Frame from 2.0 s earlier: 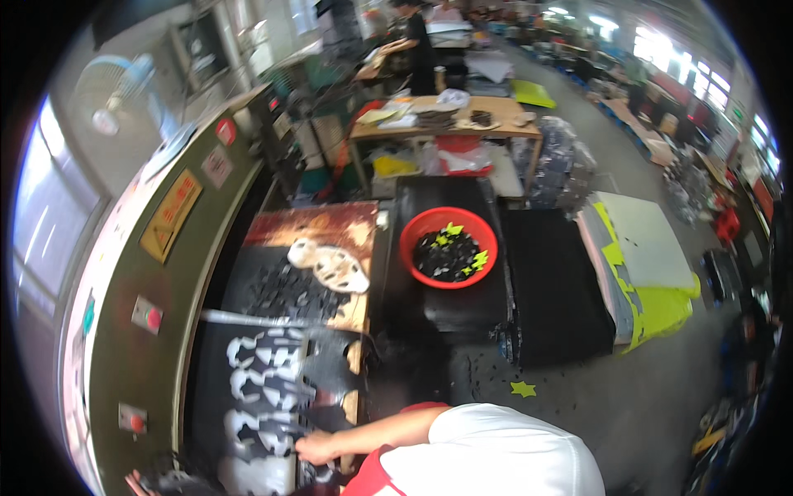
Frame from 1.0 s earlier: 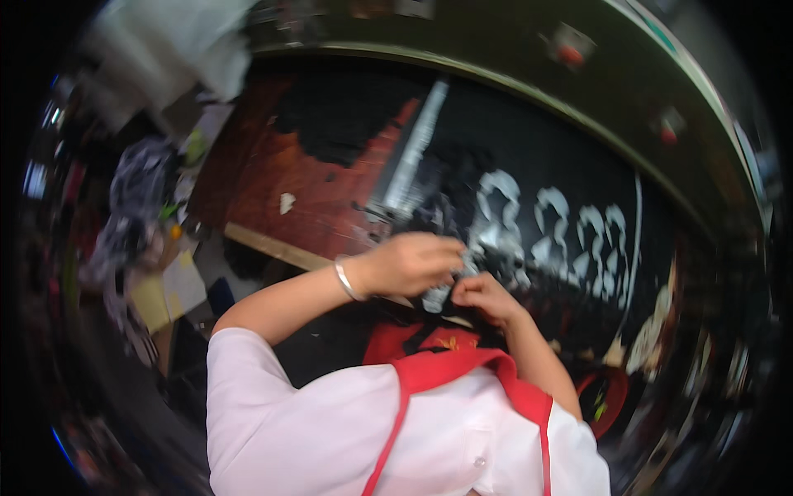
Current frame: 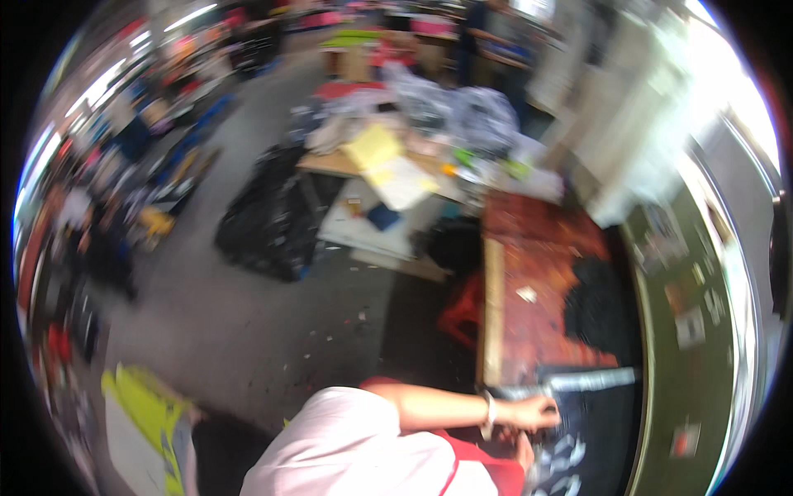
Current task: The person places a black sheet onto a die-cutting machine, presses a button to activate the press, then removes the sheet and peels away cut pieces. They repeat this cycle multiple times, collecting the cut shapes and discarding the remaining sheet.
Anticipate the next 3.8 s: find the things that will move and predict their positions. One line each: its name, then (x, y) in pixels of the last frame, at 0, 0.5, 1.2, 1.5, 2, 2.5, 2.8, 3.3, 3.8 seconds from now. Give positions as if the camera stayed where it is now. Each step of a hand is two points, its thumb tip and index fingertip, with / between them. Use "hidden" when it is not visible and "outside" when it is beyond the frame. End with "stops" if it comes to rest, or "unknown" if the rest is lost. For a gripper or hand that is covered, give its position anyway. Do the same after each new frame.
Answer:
black sheet: (589, 446) (562, 467) (570, 465) (561, 463) (545, 471) (542, 473) (553, 493) (548, 477) (549, 481)
bunch of black cut pieces: (575, 380) (608, 348) (573, 220) (574, 190) (525, 280) stops
left hand: (558, 420)/(553, 421) (662, 314)/(642, 320) (613, 173)/(609, 173) (591, 183)/(589, 178) (518, 348)/(531, 343) (513, 385)/(507, 381) (587, 366)/(590, 352) stops
right hand: (520, 432)/(509, 431) (507, 427)/(500, 434) (520, 465)/(536, 459) outside outside outside outside outside outside

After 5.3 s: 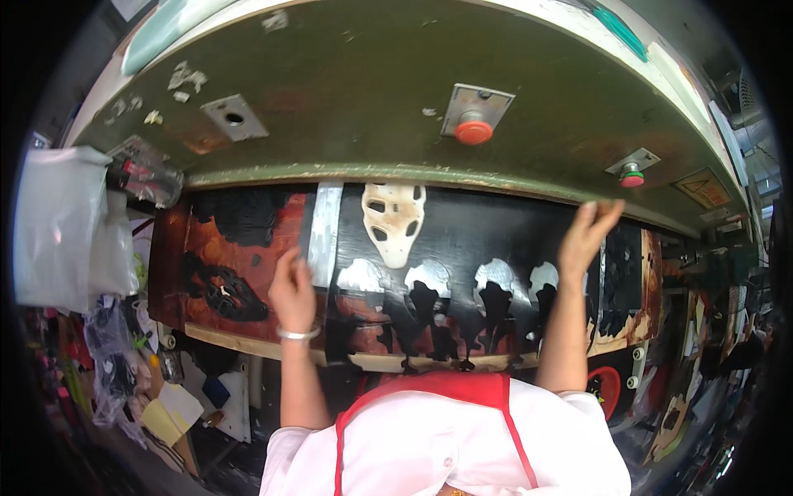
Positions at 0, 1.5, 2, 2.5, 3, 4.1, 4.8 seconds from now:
black sheet: (458, 260) (466, 288) (444, 307) (483, 290) (462, 245) (466, 287) (454, 304)
cream cutting die: (393, 221) (387, 233) (481, 269) (449, 231) (431, 223) (431, 223) (542, 276)
red-brown sliding press table: (421, 273) (417, 283) (413, 298) (413, 298) (431, 262) (428, 284) (424, 300)
left hand: (301, 261)/(297, 248) (340, 359)/(338, 361) (339, 395)/(339, 398) (338, 360)/(335, 362) (331, 263)/(325, 269) (312, 307)/(324, 320) (318, 381)/(321, 391)
right hand: (589, 199)/(618, 199) (372, 313)/(396, 253) (468, 364)/(502, 306) (434, 297)/(463, 244) (619, 162)/(657, 177) (499, 261)/(535, 220) (516, 361)/(575, 303)

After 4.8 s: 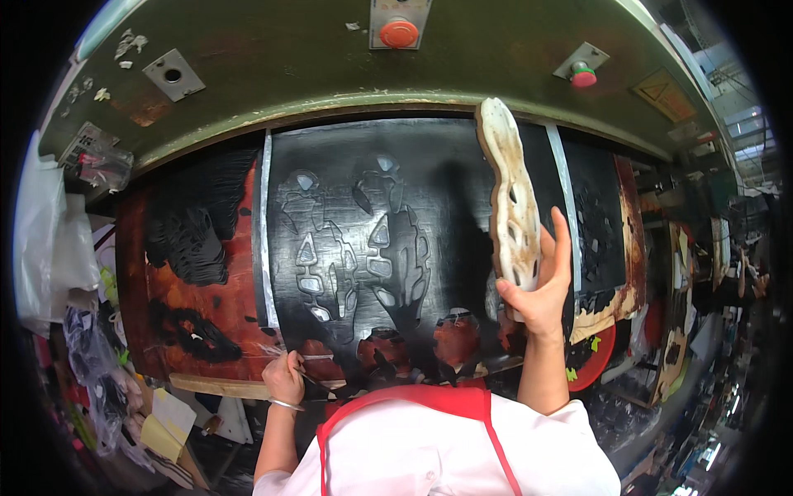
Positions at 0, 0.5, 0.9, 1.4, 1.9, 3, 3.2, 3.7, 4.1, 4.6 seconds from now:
black sheet: (421, 242) (413, 229) (411, 194) (420, 174) (422, 203) (416, 241) (417, 233) (410, 232) (399, 210) (386, 183)
cream cutting die: (512, 205) (446, 179) (437, 149) (437, 149) (437, 149) (611, 289) (600, 275) (501, 179) (480, 161) (480, 161)
red-brown sliding press table: (390, 254) (390, 254) (394, 215) (398, 199) (405, 215) (405, 247) (405, 247) (405, 247) (388, 232) (382, 218)
left hand: (292, 352)/(298, 364) (284, 316)/(293, 328) (269, 228)/(278, 244) (260, 191)/(262, 213) (261, 259)/(271, 275) (281, 350)/(288, 356) (279, 345)/(287, 351) (279, 331)/(286, 337) (269, 262)/(274, 273) (253, 190)/(256, 207)
right hand: (498, 281)/(551, 209) (436, 224)/(477, 164) (560, 67)/(610, 84) (559, 165)/(559, 172) (563, 216)/(577, 208) (631, 317)/(613, 288) (604, 301)/(599, 283) (479, 225)/(520, 191) (561, 110)/(591, 111) (543, 89)/(596, 96)

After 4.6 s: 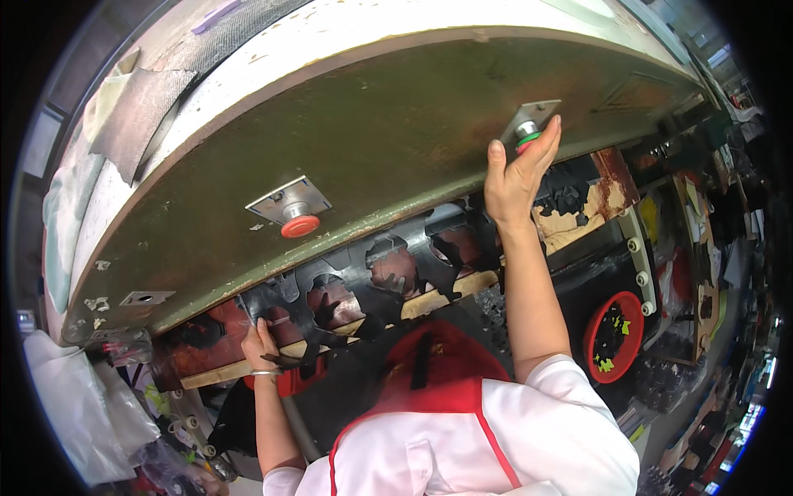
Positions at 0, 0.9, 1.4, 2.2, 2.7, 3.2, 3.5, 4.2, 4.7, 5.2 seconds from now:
black sheet: (372, 273) (382, 289) (458, 357) (458, 357) (458, 357) (447, 357) (440, 346) (437, 360) (428, 343) (433, 331)
cream cutting die: (454, 225) (454, 225) (508, 295) (588, 297) (619, 310) stops
bunch of black cut pieces: hidden hidden hidden (542, 337) (271, 241) (466, 442) (313, 258) (373, 406) (422, 417) (143, 368)
red-brown sliding press table: (384, 285) (438, 230) (411, 293) stops
left hand: (258, 318)/(267, 327) (285, 383)/(279, 375) (406, 399)/(402, 389) (530, 330)/(528, 327) unknown
right hand: (493, 147)/(558, 129) (489, 298)/(519, 263) (507, 364)/(542, 303) (604, 335)/(599, 300) (588, 352)/(607, 331) (506, 359)/(503, 392) (482, 384)/(492, 391) (451, 431)/(453, 430) (456, 418)/(460, 422) (455, 420)/(461, 411)

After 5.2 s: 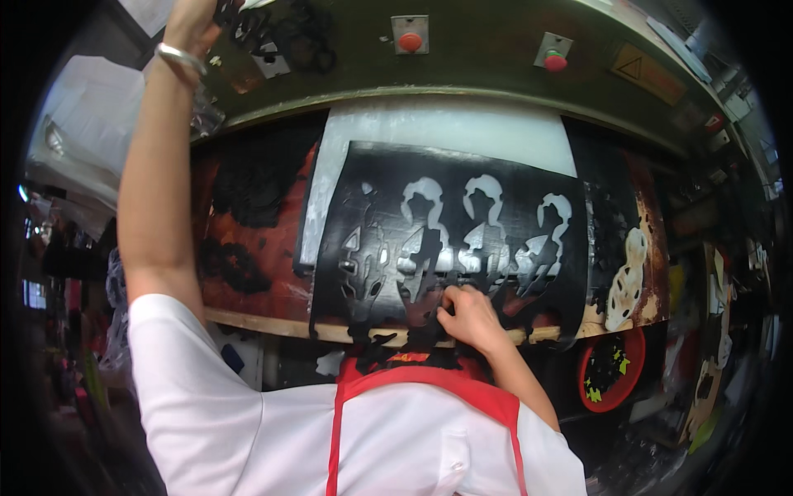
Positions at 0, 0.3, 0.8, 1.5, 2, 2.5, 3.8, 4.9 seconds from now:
black sheet: (452, 236) (449, 242) (450, 236) (446, 222) (448, 230) (466, 242) (466, 242) (452, 272)
bunch of black cut pieces: (283, 35) (323, 174) (336, 225) (216, 139) (216, 175) (341, 230) (165, 221) (242, 266)
left hand: outside (329, 175)/(339, 166) (355, 271)/(359, 261) (141, 71)/(161, 75) (172, 96)/(197, 102) (324, 221)/(348, 224) (136, 202)/(138, 193) (311, 277)/(307, 269)
right hand: (444, 307)/(453, 300) (392, 321)/(397, 311) (381, 302)/(381, 313) (381, 285)/(390, 289) (381, 289)/(391, 292) (361, 254)/(376, 274) (470, 254)/(468, 241) (576, 286)/(586, 286)

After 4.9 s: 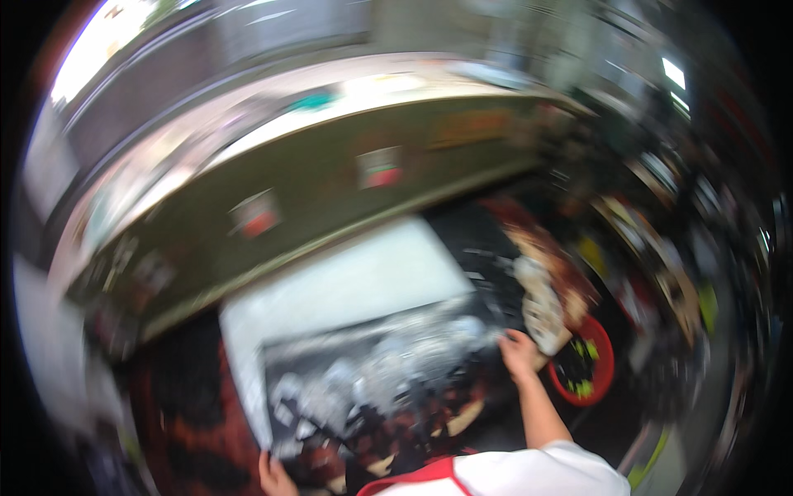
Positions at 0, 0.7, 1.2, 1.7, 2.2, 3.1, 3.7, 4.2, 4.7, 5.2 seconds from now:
black sheet: (390, 391) (477, 467) outside hidden hidden hidden hidden hidden hidden hidden
black sheet: hidden (591, 456) (591, 456) (591, 456) (591, 456) (550, 467) (579, 454) outside outside (477, 460)
left hand: (278, 459)/(270, 452) (421, 438)/(426, 426) outside unknown
right hand: (498, 339)/(506, 331) outside unknown

